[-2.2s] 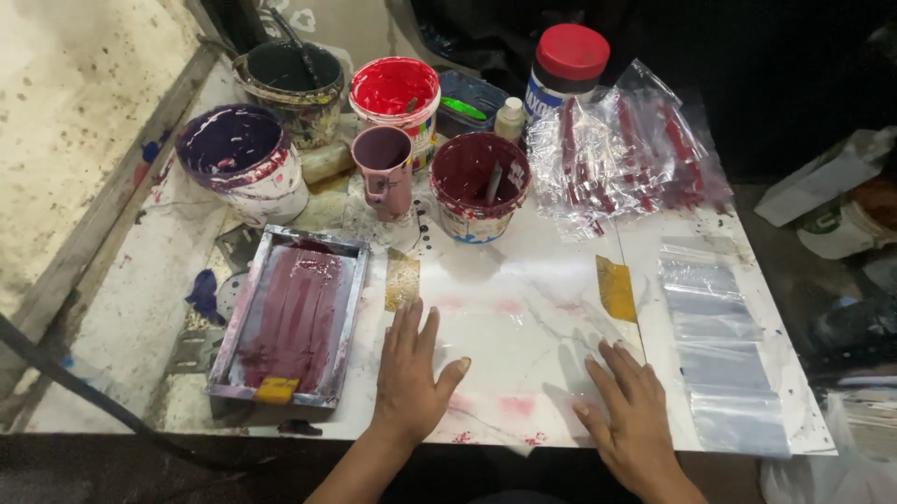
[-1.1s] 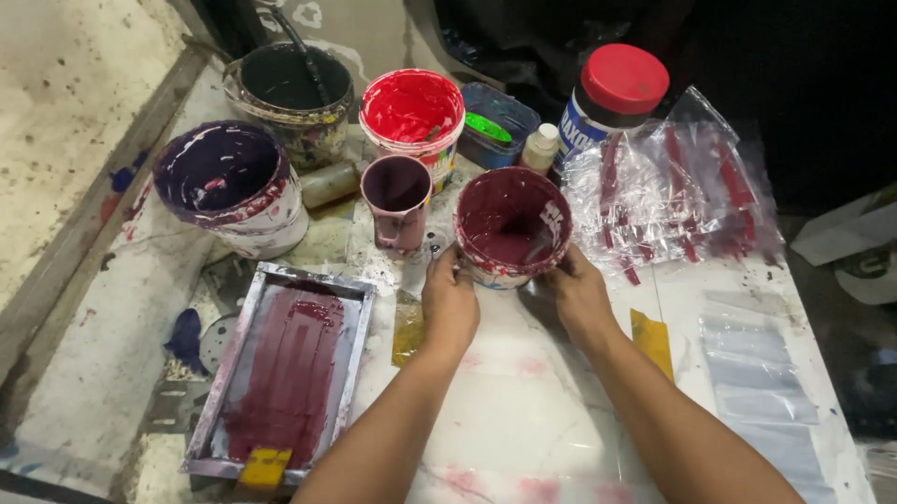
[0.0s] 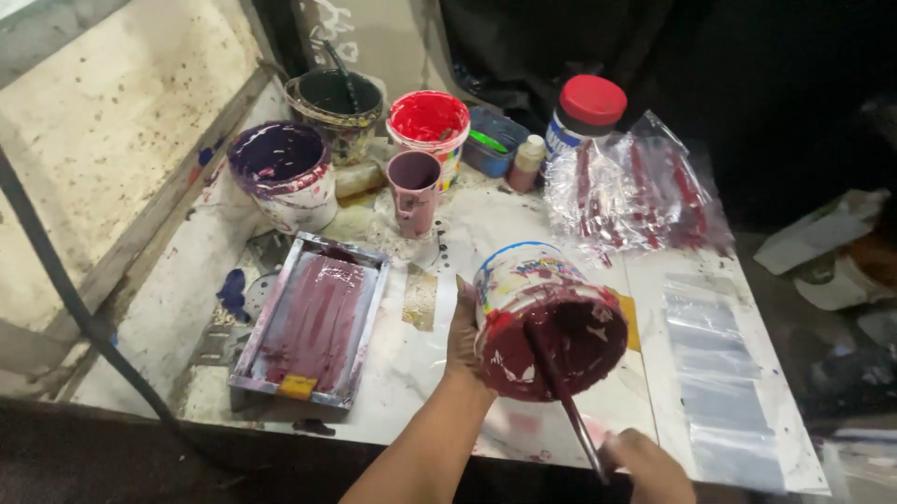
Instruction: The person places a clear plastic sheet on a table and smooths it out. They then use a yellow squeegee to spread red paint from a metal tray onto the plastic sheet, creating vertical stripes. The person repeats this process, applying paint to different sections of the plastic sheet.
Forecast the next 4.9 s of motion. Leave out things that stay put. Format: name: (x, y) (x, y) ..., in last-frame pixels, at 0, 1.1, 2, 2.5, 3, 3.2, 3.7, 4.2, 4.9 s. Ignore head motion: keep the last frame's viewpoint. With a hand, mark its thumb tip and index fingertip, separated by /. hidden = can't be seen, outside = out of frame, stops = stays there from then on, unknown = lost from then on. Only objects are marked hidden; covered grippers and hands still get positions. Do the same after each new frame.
tub of maroon paint: (544, 323) (553, 324) (538, 292) (516, 218) (508, 208) stops
dark stirring stick: (566, 399) (588, 383) (562, 203) stops
metal screen-printing frame: (313, 321) (313, 321) (313, 321) (313, 321) (313, 321) (313, 321) (321, 310) (438, 360) (594, 361)
left hand: (463, 277)/(526, 270) (483, 280)/(521, 276) (468, 257)/(516, 260) (461, 221)/(470, 237) (432, 279)/(429, 272) (315, 297)/(293, 296) (275, 327)/(256, 327) (386, 384)/(364, 382) (540, 376)/(524, 378)
right hand: (608, 439)/(601, 466) (608, 414)/(596, 388) (554, 332)/(544, 320) (535, 256)/(531, 238) (525, 297)/(530, 281) (417, 353)/(411, 335) (360, 342)/(361, 328) (493, 397)/(492, 367) (684, 436)/(672, 409)

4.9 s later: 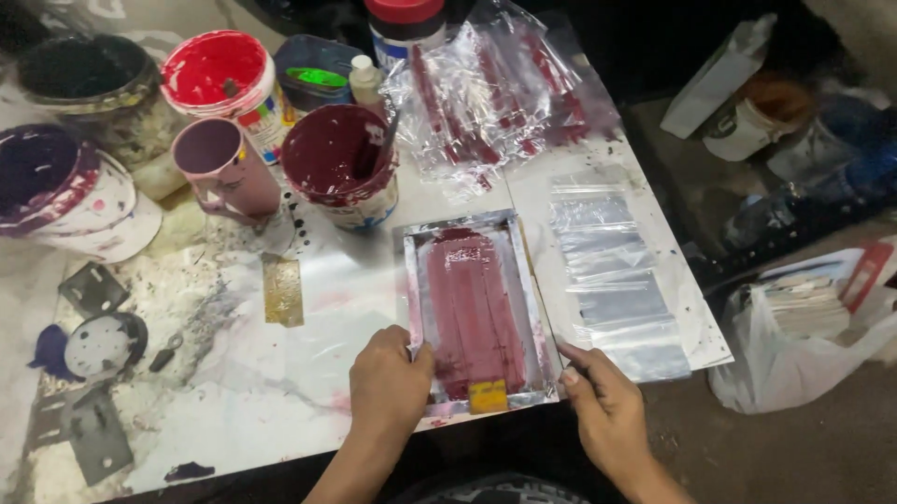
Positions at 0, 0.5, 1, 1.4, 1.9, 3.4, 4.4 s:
right hand: (569, 372)/(559, 343) (551, 404)/(550, 372) (558, 402)/(554, 371) (558, 403)/(556, 372) (559, 403)/(555, 374) (565, 368)/(556, 338) (567, 405)/(557, 380)

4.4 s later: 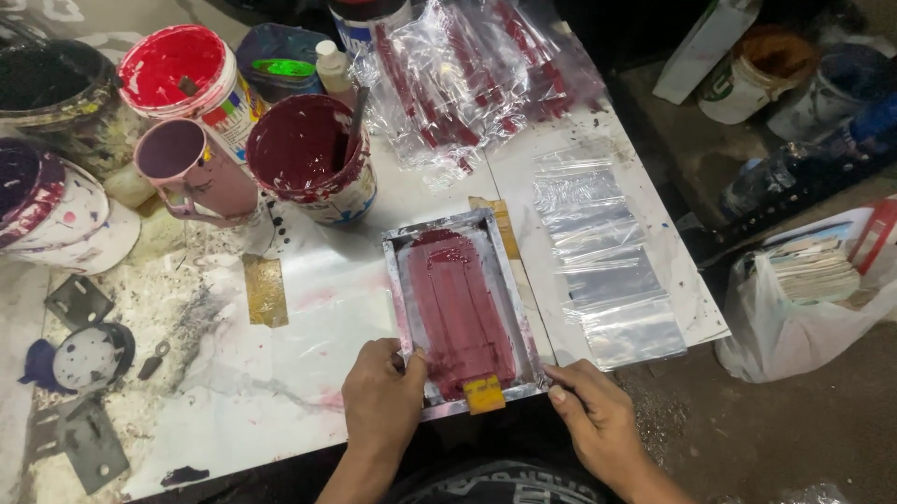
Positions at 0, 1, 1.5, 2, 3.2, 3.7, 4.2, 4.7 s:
yellow squeegee: (484, 393) (484, 393) (484, 393) (484, 393) (484, 393) (475, 389) (425, 246) (433, 344)
left hand: (417, 355)/(401, 349) (416, 355)/(402, 353) (416, 354)/(404, 356) (418, 355)/(406, 358) (438, 415)/(408, 324) (437, 410)/(409, 329) stops
right hand: (553, 391)/(543, 366) (552, 391)/(542, 366) (550, 390)/(542, 367) (543, 390)/(541, 367) (544, 401)/(535, 358) (493, 445)/(480, 375) (443, 248)/(440, 244) (449, 343)/(460, 343)

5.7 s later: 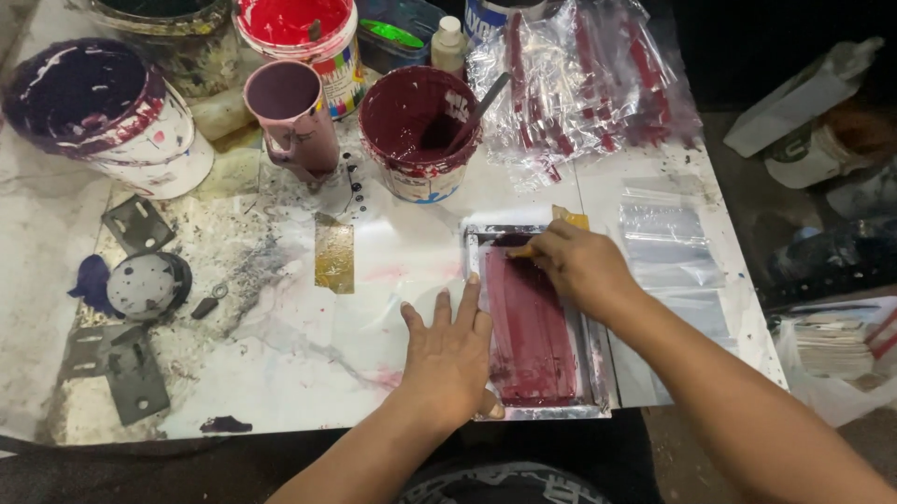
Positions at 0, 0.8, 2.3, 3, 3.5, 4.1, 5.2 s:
yellow squeegee: (523, 252) (519, 265) (521, 257) (519, 243) (533, 402) (469, 418) (469, 418)
left hand: (499, 414)/(478, 324) (498, 413)/(481, 316) (497, 412)/(478, 320) (496, 413)/(478, 318) (490, 409)/(478, 323) (503, 362)/(479, 315) (483, 318)/(467, 333)
right hand: (538, 257)/(533, 251) (527, 262)/(531, 266) (525, 260)/(522, 259) (527, 245)/(528, 243) (539, 414)/(543, 409) (629, 350)/(620, 339) (599, 313)/(624, 334)

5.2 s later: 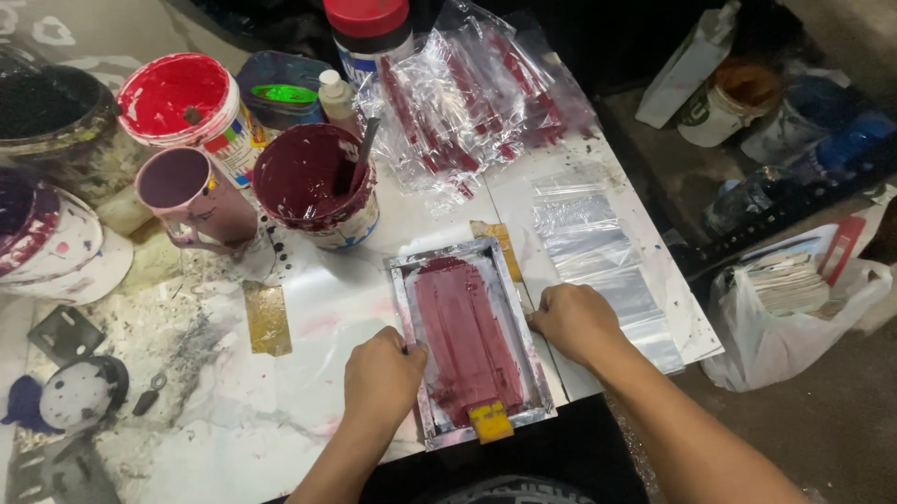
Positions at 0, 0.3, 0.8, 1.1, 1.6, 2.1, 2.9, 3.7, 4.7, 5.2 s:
metal screen-printing frame: (468, 340) (467, 338) (408, 353) (387, 362) (390, 368) (397, 357) stops
left hand: (413, 349)/(397, 369) (405, 353)/(395, 370) (346, 369)/(341, 383) (325, 383)/(319, 400) (329, 382)/(321, 399) (338, 375)/(330, 383) (342, 377)/(333, 384) (342, 377)/(332, 386) stops
right hand: (525, 317)/(551, 332) (530, 317)/(552, 331) (531, 320)/(549, 328) (543, 316)/(542, 317) (484, 445)/(473, 415) stops

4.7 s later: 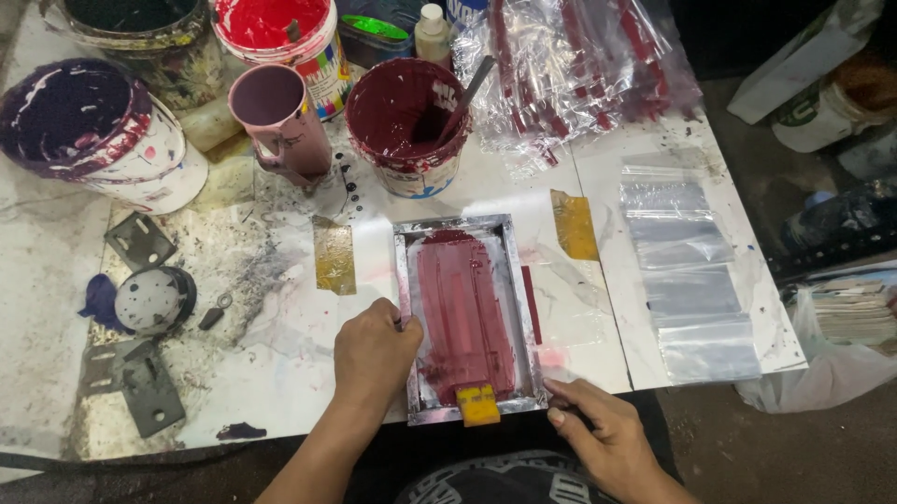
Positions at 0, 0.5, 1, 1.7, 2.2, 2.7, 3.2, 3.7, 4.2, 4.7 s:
yellow squeegee: (476, 406) (476, 406) (476, 406) (476, 406) (476, 406) (476, 406) (469, 315) (462, 236) (475, 369) (438, 233)
left hand: (407, 322)/(398, 333) (404, 324)/(395, 336) (405, 324)/(395, 337) (406, 324)/(396, 338) (414, 324)/(399, 297) (438, 411)/(403, 298) (432, 427)/(398, 298) (427, 431)/(398, 298) stops
right hand: (555, 413)/(546, 379) (554, 413)/(544, 378) (554, 412)/(543, 380) (551, 411)/(543, 378) (542, 414)/(534, 384) (532, 412)/(530, 389) (460, 404)/(464, 397) (464, 237)/(473, 237) (498, 385)/(463, 370) (435, 232)/(443, 232)

